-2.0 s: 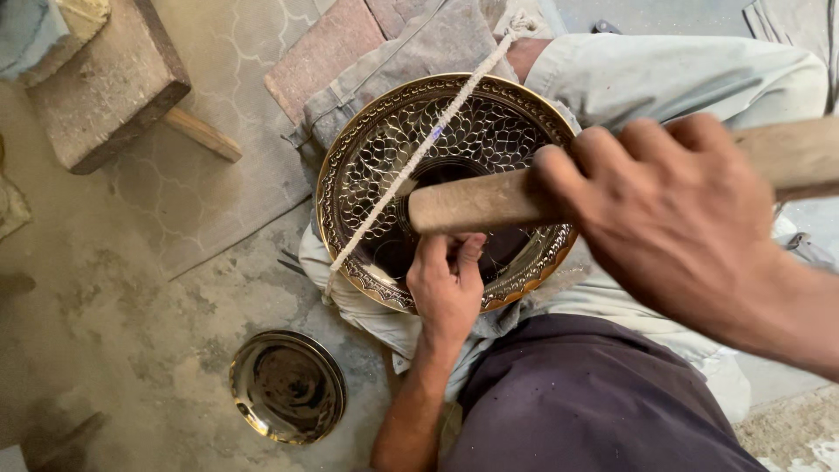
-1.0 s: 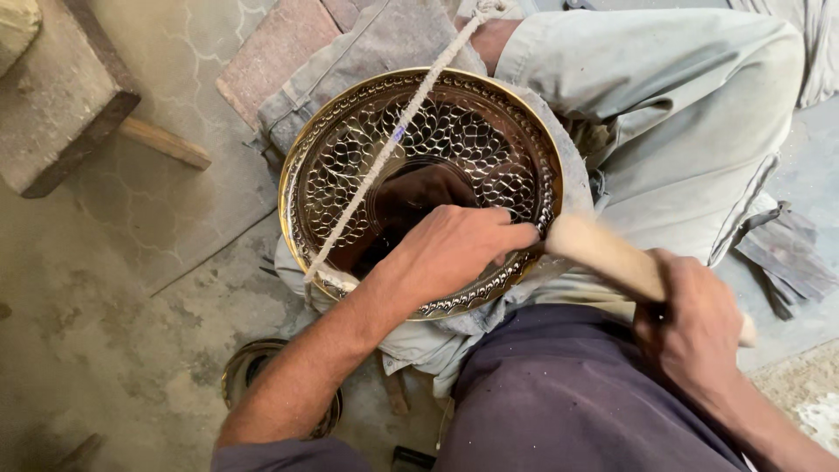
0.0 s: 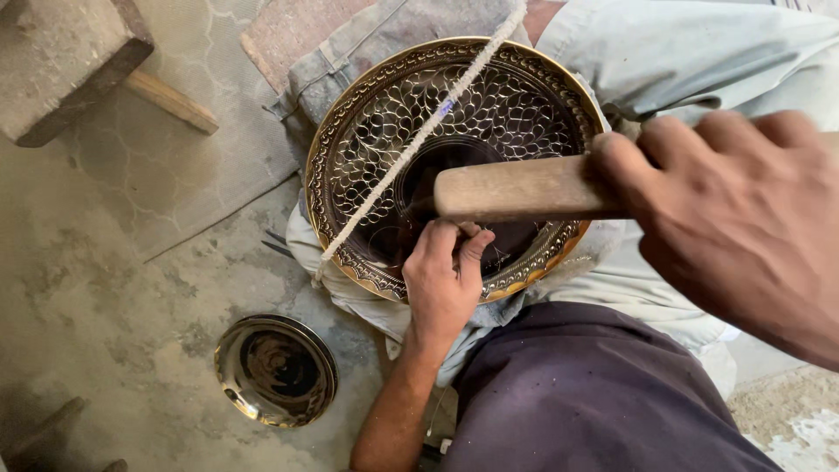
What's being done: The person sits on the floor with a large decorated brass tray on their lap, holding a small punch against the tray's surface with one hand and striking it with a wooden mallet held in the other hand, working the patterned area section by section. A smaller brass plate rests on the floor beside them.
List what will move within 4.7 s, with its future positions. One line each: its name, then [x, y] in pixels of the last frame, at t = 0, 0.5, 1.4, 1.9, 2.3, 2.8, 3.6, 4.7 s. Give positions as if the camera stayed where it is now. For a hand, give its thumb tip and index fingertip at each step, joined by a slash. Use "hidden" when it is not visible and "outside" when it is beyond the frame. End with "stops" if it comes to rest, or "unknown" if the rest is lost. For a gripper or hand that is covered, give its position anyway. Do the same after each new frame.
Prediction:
wooden mallet: [642, 181] [647, 160] [720, 209] [665, 192] [598, 196] [690, 160] [709, 291] [601, 198]
small metal punch: [464, 231] [481, 216] [540, 228] [492, 221] [457, 270] [491, 222] [569, 257] [459, 262]
left hand: [491, 231]/[472, 226] [502, 226]/[483, 210] [521, 241]/[540, 217] [499, 234]/[494, 211] [483, 246]/[460, 240] [508, 234]/[492, 210] [537, 254]/[561, 249] [484, 246]/[462, 238]
right hand: [654, 207]/[620, 149] [664, 202]/[650, 119] [664, 265]/[701, 217] [666, 207]/[652, 158] [617, 215]/[575, 163] [690, 191]/[682, 117] [677, 305]/[696, 266] [627, 169]/[599, 160]

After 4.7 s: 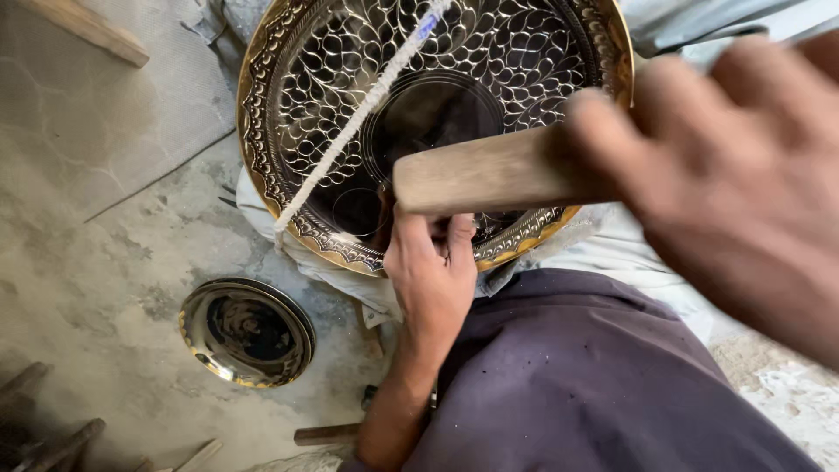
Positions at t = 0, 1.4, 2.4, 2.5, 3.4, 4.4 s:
wooden mallet: [616, 155] [691, 209] [539, 147] [571, 172] [818, 84] [827, 117]
small metal punch: [439, 228] [535, 198] [445, 246] [436, 254] [348, 346] [414, 318]
left hand: [469, 209]/[443, 199] [502, 215]/[525, 192] [471, 229]/[442, 235] [458, 232]/[434, 234] [388, 334]/[362, 327] [441, 317]/[423, 304]
right hand: [655, 117]/[620, 104] [682, 245]/[705, 194] [538, 149]/[497, 103] [612, 149]/[563, 120] [760, 115]/[758, 99] [770, 145]/[774, 116]

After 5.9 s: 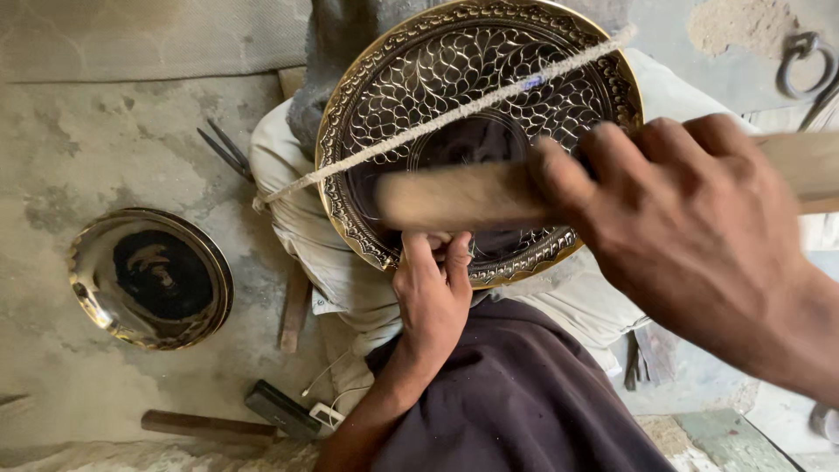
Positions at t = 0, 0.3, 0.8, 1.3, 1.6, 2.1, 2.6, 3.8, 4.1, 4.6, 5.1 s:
wooden mallet: [616, 184] [648, 150] [692, 240] [674, 223] [590, 178] [661, 215] [653, 341] [633, 194] [604, 150] [651, 193] [667, 226]
small metal punch: [442, 237] [451, 224] [534, 226] [444, 219] [438, 233] [514, 227] [542, 274] [450, 239] [452, 225] [503, 216] [543, 234]
left hand: [469, 235]/[444, 243] [478, 228]/[455, 222] [506, 238]/[524, 220] [475, 229]/[457, 220] [467, 237]/[444, 239] [507, 243]/[508, 223] [511, 264]/[544, 269] [478, 234]/[453, 232] [480, 230]/[458, 231] [510, 231]/[506, 210] [510, 243]/[542, 226]
right hand: [604, 194]/[557, 135] [661, 152]/[619, 97] [697, 274]/[687, 216] [697, 246]/[689, 189] [629, 199]/[589, 128] [669, 260]/[676, 197] [609, 328]/[646, 307] [636, 208]/[587, 151] [643, 182]/[616, 87] [701, 225]/[675, 166] [673, 256]/[691, 191]

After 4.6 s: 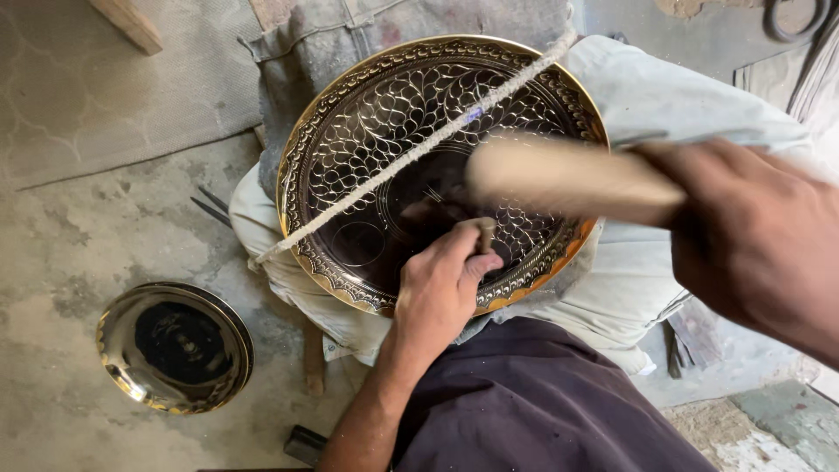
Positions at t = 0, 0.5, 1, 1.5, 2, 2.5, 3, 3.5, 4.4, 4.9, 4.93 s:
wooden mallet: [636, 186] [663, 216] [606, 155] [568, 196] [584, 185] [758, 234] [711, 321] [687, 310] [748, 189] [571, 180] [580, 182]
small metal punch: [485, 237] [532, 247] [455, 248] [443, 260] [459, 253] [297, 318] [311, 270] [312, 263] [446, 244] [454, 242] [457, 243]
large decorated brass tray: [442, 177] [442, 177] [442, 177] [442, 177] [442, 177] [442, 177] [460, 192] [461, 192] [455, 182] stops
left hand: [496, 252]/[488, 230] [500, 261]/[529, 239] [478, 254]/[461, 248] [468, 262]/[451, 269] [484, 255]/[463, 253] [336, 314]/[315, 305] [341, 282]/[329, 272] [347, 280]/[309, 237] [477, 247]/[453, 228] [482, 248]/[462, 243] [484, 249]/[464, 242]
right hand: [696, 212]/[654, 154] [676, 246]/[680, 176] [635, 184]/[609, 110] [578, 210]/[524, 137] [633, 197]/[566, 138] [701, 248]/[735, 240] [662, 343]/[680, 307] [646, 326]/[664, 291] [684, 241]/[733, 164] [625, 216]/[612, 132] [635, 215]/[616, 135]

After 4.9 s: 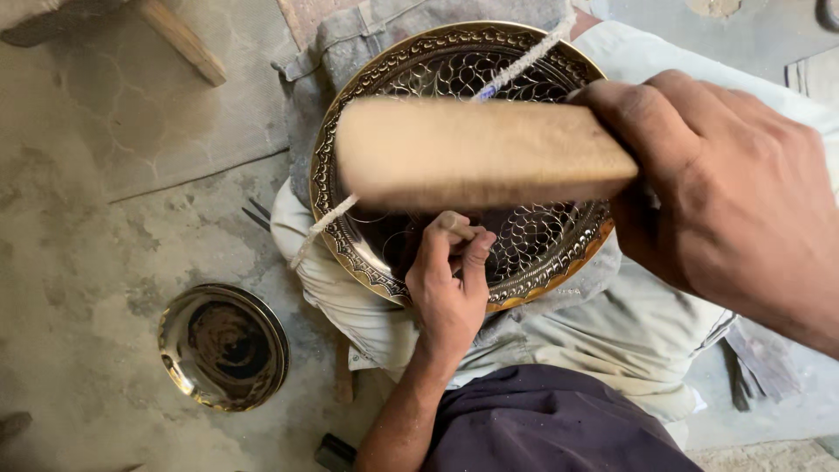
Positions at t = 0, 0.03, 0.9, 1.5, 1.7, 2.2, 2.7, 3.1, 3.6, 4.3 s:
wooden mallet: [564, 151] [572, 152] [656, 183] [722, 167] [704, 191] [679, 277] [683, 326] [655, 347] [704, 345] [683, 324]
small metal punch: [461, 229] [464, 230] [498, 225] [510, 228] [521, 232] [537, 248] [548, 261] [548, 275] [554, 242] [550, 254]
left hand: [489, 235]/[470, 231] [490, 235]/[472, 230] [512, 241]/[500, 220] [516, 250]/[513, 213] [520, 255]/[522, 222] [522, 259]/[541, 233] [524, 279]/[537, 253] [505, 267]/[544, 256] [513, 239]/[550, 228] [511, 248]/[534, 241]
right hand: [623, 186]/[598, 97] [634, 184]/[602, 100] [720, 210]/[670, 143] [713, 222]/[699, 158] [685, 244]/[714, 181] [721, 319]/[709, 257] [669, 364]/[707, 319] [655, 380]/[679, 333] [652, 382]/[697, 349] [616, 347]/[671, 313]

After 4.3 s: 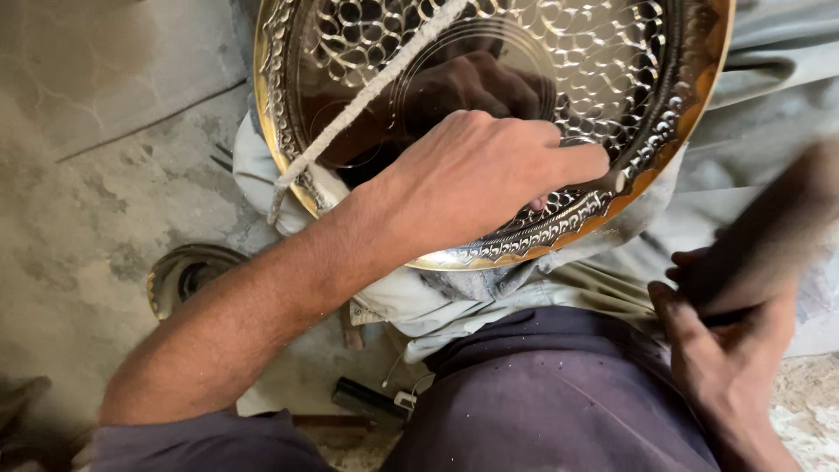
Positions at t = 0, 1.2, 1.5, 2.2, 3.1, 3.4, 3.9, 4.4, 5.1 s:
wooden mallet: [754, 256] [786, 160] [758, 93] [672, 79] [570, 84] [574, 95] [504, 151] [515, 200] [564, 132]
small metal punch: [600, 182] [533, 147] [500, 147] [467, 158] [437, 194] [431, 206] [450, 257] hidden hidden
left hand: [547, 178]/[579, 166] [501, 168]/[523, 135] [500, 177]/[496, 133] [485, 180]/[464, 139] [463, 192]/[436, 186] [460, 199]/[434, 205] [469, 224]/[452, 239] [488, 238]/[459, 241] [497, 202]/[488, 208]
right hand: [664, 286]/[738, 242] [718, 205]/[750, 137] [748, 173]/[743, 115] [742, 134]/[721, 80] [696, 79]/[587, 13] [660, 73]/[556, 32] [534, 140]/[422, 70] [555, 170]/[452, 119] [698, 115]/outside

